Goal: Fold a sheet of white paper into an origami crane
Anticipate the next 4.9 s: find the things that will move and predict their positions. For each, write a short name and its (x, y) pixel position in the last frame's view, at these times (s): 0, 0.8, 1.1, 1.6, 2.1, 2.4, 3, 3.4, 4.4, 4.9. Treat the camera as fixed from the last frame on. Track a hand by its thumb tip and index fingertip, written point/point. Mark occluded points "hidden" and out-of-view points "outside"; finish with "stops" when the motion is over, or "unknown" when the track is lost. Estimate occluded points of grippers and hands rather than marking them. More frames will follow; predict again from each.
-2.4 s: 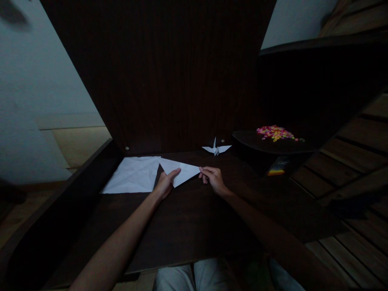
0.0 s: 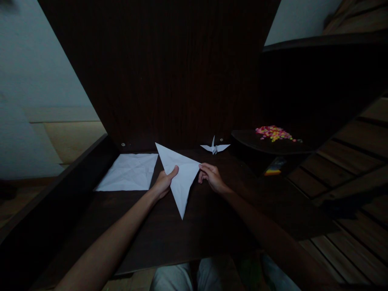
left hand: (179, 167)/(181, 168) (178, 167)/(177, 163) (179, 170)/(165, 161) (177, 169)/(160, 152) (174, 171)/(160, 153) (185, 178)/(180, 164) (190, 183)/(188, 167) (180, 176)/(179, 157) (187, 185)/(185, 171) (182, 180)/(182, 174)
right hand: (199, 166)/(199, 170) (201, 163)/(202, 170) (202, 163)/(202, 169) (202, 163)/(203, 169) (196, 168)/(198, 174) (194, 170)/(195, 174) (192, 173)/(194, 173) (197, 170)/(200, 171) (193, 177)/(192, 169) (196, 178)/(193, 173)

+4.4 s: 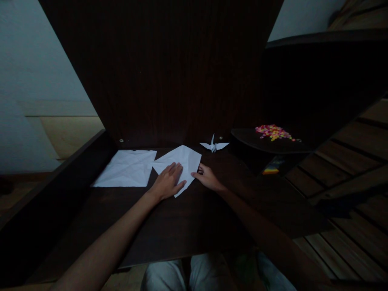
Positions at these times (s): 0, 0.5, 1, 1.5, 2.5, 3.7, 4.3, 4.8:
left hand: (186, 183)/(184, 168) (181, 178)/(181, 172) (182, 179)/(182, 172) (183, 180)/(184, 175) (185, 183)/(189, 175) stops
right hand: (192, 174)/(190, 167) (195, 176)/(191, 171) (192, 178)/(189, 174) (194, 179)/(190, 177) (194, 176)/(191, 167) (193, 176)/(190, 170) stops

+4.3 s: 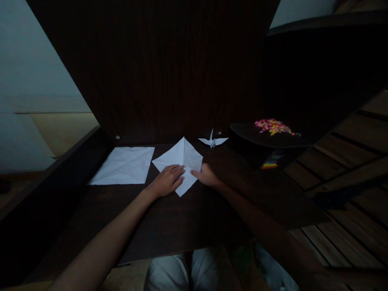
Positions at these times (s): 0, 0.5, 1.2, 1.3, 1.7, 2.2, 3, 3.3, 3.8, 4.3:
folded white origami paper: (181, 163) (181, 163) (181, 163) (181, 163) (182, 162) (182, 162) (178, 170) (176, 170) (178, 166) (179, 163)
left hand: (184, 179)/(187, 172) (184, 179)/(187, 172) (184, 179)/(187, 171) (184, 179)/(187, 172) (185, 179)/(187, 172) (184, 179)/(185, 170) (174, 168)/(179, 167) (167, 158)/(174, 163) (181, 175)/(181, 169) (179, 173)/(181, 167)
right hand: (192, 171)/(189, 166) (192, 171)/(189, 167) (191, 171)/(189, 167) (192, 171)/(189, 167) (194, 172)/(190, 163) (193, 174)/(188, 166) (188, 189)/(181, 171) (187, 178)/(180, 172) (190, 172)/(183, 165) (189, 176)/(184, 167)

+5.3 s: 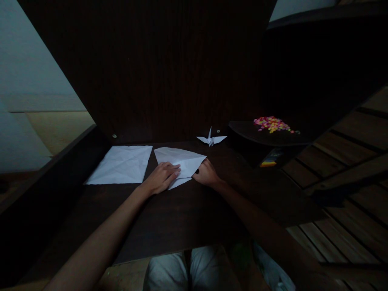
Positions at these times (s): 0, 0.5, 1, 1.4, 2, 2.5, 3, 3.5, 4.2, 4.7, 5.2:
left hand: (178, 174)/(182, 171) (182, 175)/(183, 174) (182, 175)/(183, 170) (181, 176)/(183, 169) (181, 179)/(183, 171) (180, 187)/(182, 170) (178, 191)/(183, 170) (178, 193)/(182, 170) (182, 173)/(185, 171) (184, 181)/(186, 169) (172, 163)/(168, 145)

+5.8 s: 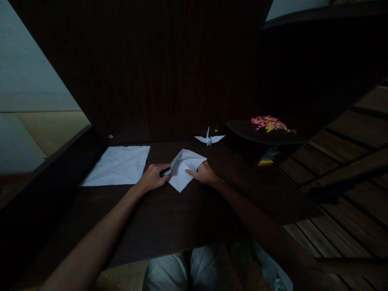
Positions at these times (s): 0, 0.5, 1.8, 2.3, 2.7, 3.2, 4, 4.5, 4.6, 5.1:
left hand: (170, 174)/(174, 169) (172, 173)/(175, 164) (180, 190)/(180, 163) (179, 181)/(180, 164) (179, 181)/(179, 159) (179, 181)/(178, 158) (180, 182)/(181, 159) stops
right hand: (187, 171)/(188, 167) (188, 171)/(188, 164) (188, 170)/(188, 164) (188, 170)/(188, 164) (188, 170)/(188, 165) (188, 170)/(188, 165) (188, 171)/(185, 166) (188, 171)/(185, 167) (188, 171)/(184, 165) (189, 172)/(181, 162)

